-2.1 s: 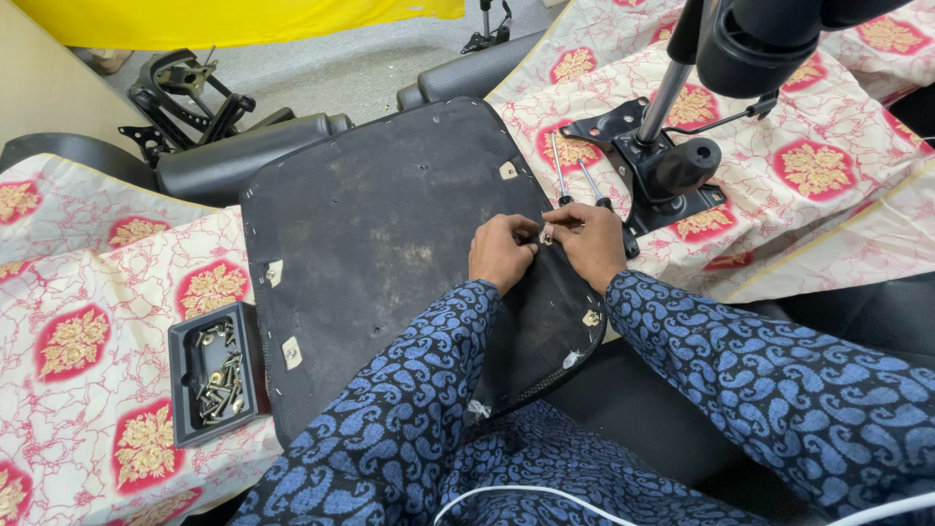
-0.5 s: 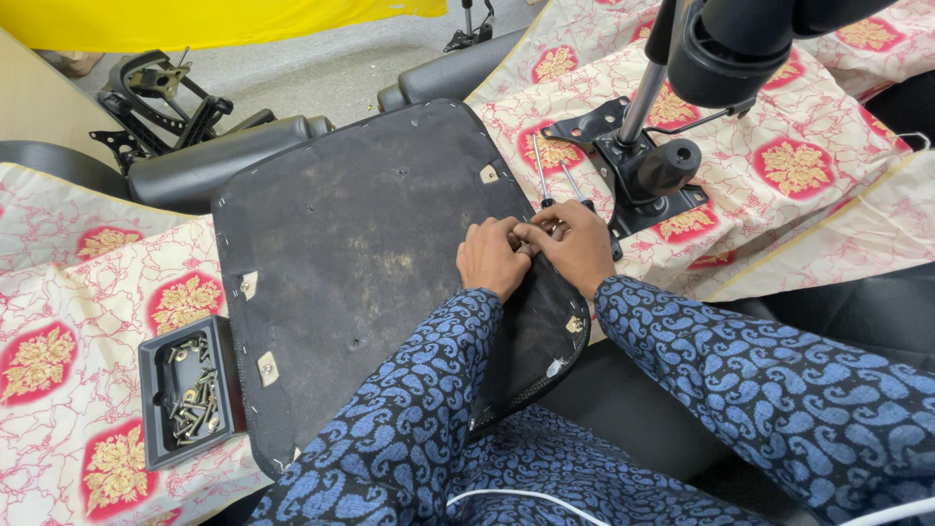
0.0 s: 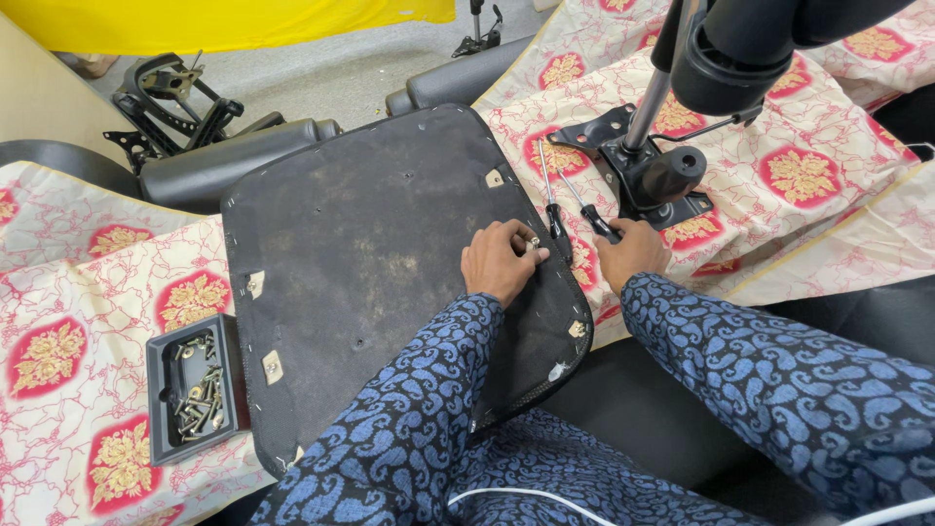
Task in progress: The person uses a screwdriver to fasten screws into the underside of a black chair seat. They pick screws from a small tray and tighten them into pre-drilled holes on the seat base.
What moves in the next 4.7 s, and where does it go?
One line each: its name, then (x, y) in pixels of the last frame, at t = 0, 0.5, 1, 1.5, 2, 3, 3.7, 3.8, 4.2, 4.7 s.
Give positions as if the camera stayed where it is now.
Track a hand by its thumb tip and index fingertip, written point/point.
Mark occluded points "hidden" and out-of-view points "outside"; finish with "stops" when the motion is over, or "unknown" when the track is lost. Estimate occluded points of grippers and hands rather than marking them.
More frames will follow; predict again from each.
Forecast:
black-handled screwdriver: (590, 213) (587, 181) (569, 185) (567, 186) (558, 187) stops
right hand: (593, 238)/(613, 222) (603, 139)/(637, 108) (570, 146)/(595, 95) (562, 145)/(586, 95) (550, 151)/(569, 96) (531, 153)/(543, 115) (555, 147)/(552, 97) (554, 150)/(557, 100) (554, 141)/(551, 101) (553, 136)/(551, 97)

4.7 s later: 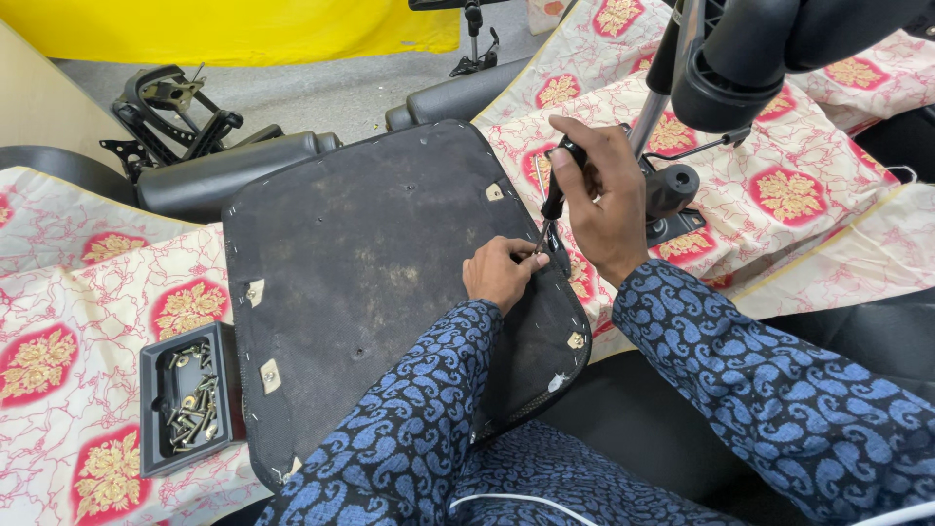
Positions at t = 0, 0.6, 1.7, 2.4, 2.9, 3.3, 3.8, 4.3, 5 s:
right hand: (555, 152)/(554, 115) (561, 152)/(554, 119) (557, 153)/(555, 118) (573, 165)/(564, 122) (558, 164)/(549, 125) (553, 162)/(556, 135) (543, 167)/(551, 142) (543, 158)/(545, 128) (546, 149)/(540, 130)

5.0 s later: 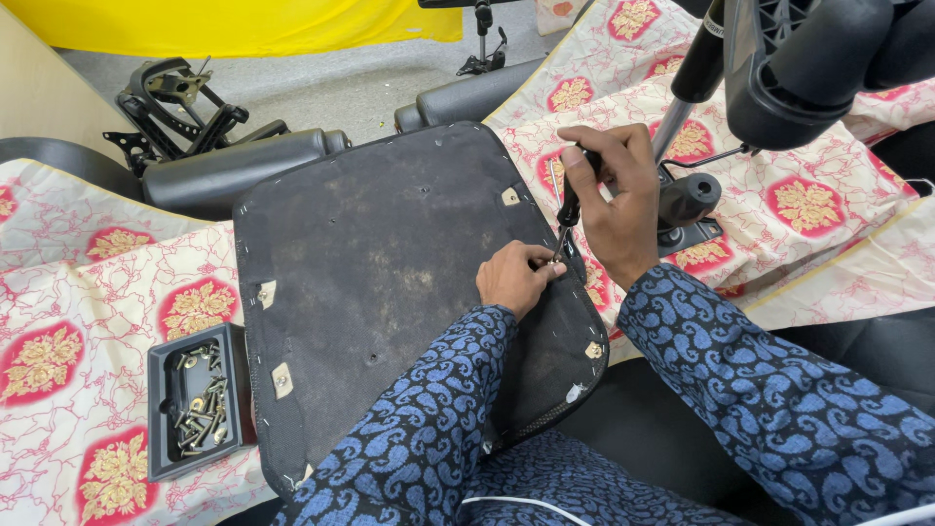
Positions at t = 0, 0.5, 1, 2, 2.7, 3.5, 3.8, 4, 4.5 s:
right hand: (571, 153)/(565, 132) (562, 160)/(568, 141) (564, 162)/(576, 137) (590, 159)/(586, 119) (580, 157)/(579, 125) (569, 159)/(579, 139) (596, 164)/(589, 124) (573, 159)/(579, 131) (583, 159)/(580, 127)

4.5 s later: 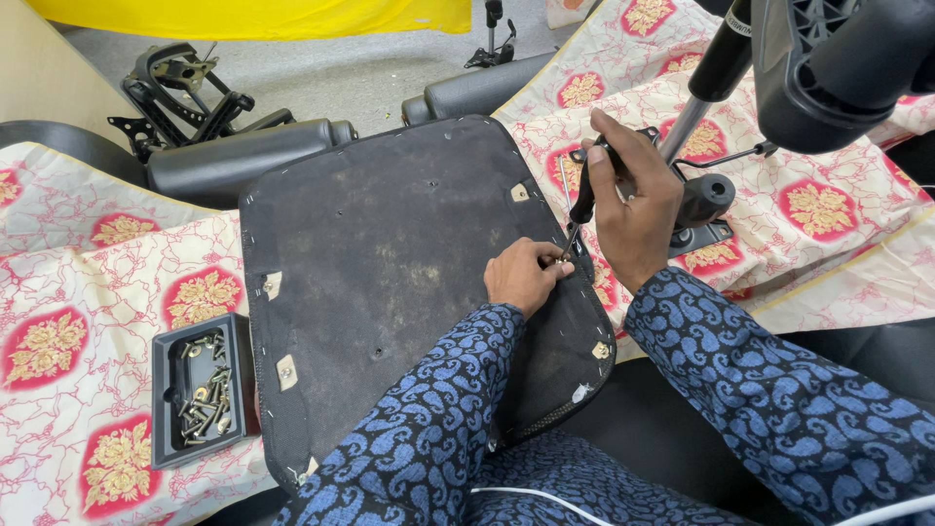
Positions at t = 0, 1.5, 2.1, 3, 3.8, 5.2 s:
left hand: (572, 268)/(560, 258) (569, 272)/(559, 261) (570, 274)/(558, 263) (554, 284)/(550, 258) (498, 305)/(483, 269) unknown
right hand: (599, 155)/(597, 121) (582, 157)/(581, 140) (563, 163)/(575, 146) (612, 169)/(606, 127) (571, 172)/(580, 145) (587, 158)/(576, 134)

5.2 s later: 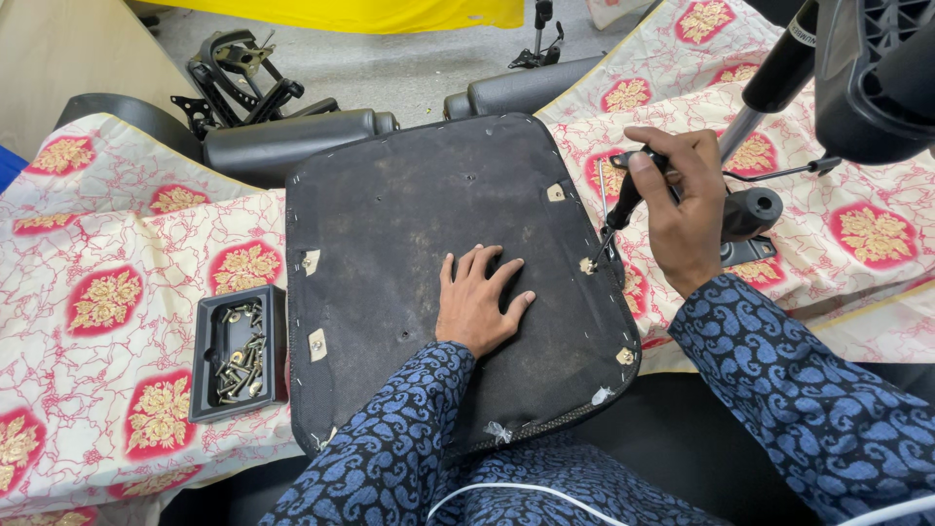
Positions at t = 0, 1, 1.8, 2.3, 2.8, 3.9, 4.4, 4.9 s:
right hand: (638, 155)/(629, 131) (633, 156)/(634, 125) (633, 158)/(636, 133) (631, 161)/(634, 143) (631, 158)/(632, 129) (640, 164)/(638, 124) (656, 165)/(644, 125) (651, 156)/(637, 132)

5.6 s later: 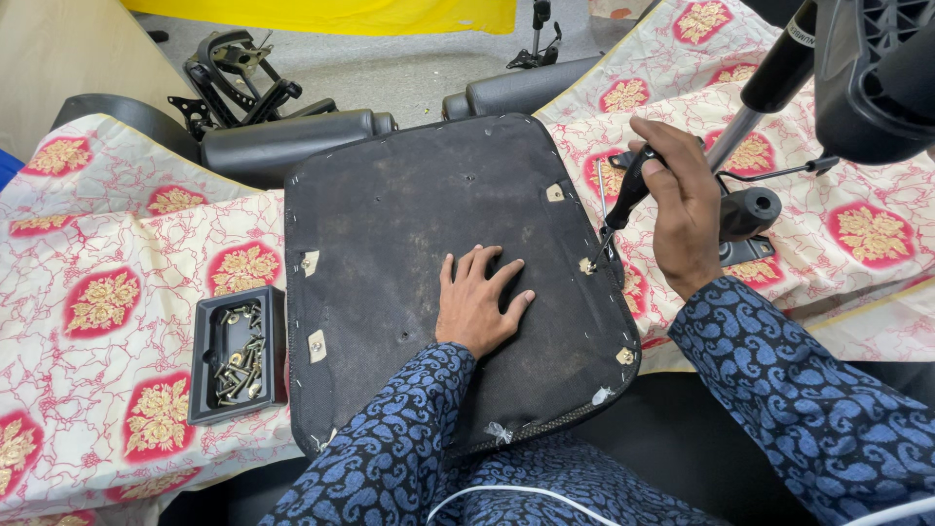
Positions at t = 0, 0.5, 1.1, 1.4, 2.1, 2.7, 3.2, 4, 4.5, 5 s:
right hand: (650, 160)/(637, 127) (638, 154)/(626, 132) (649, 162)/(629, 132) (628, 165)/(631, 136) (629, 162)/(633, 138) (634, 161)/(637, 137) (632, 164)/(633, 133) (640, 154)/(627, 133) (626, 161)/(631, 145) (633, 159)/(635, 135)

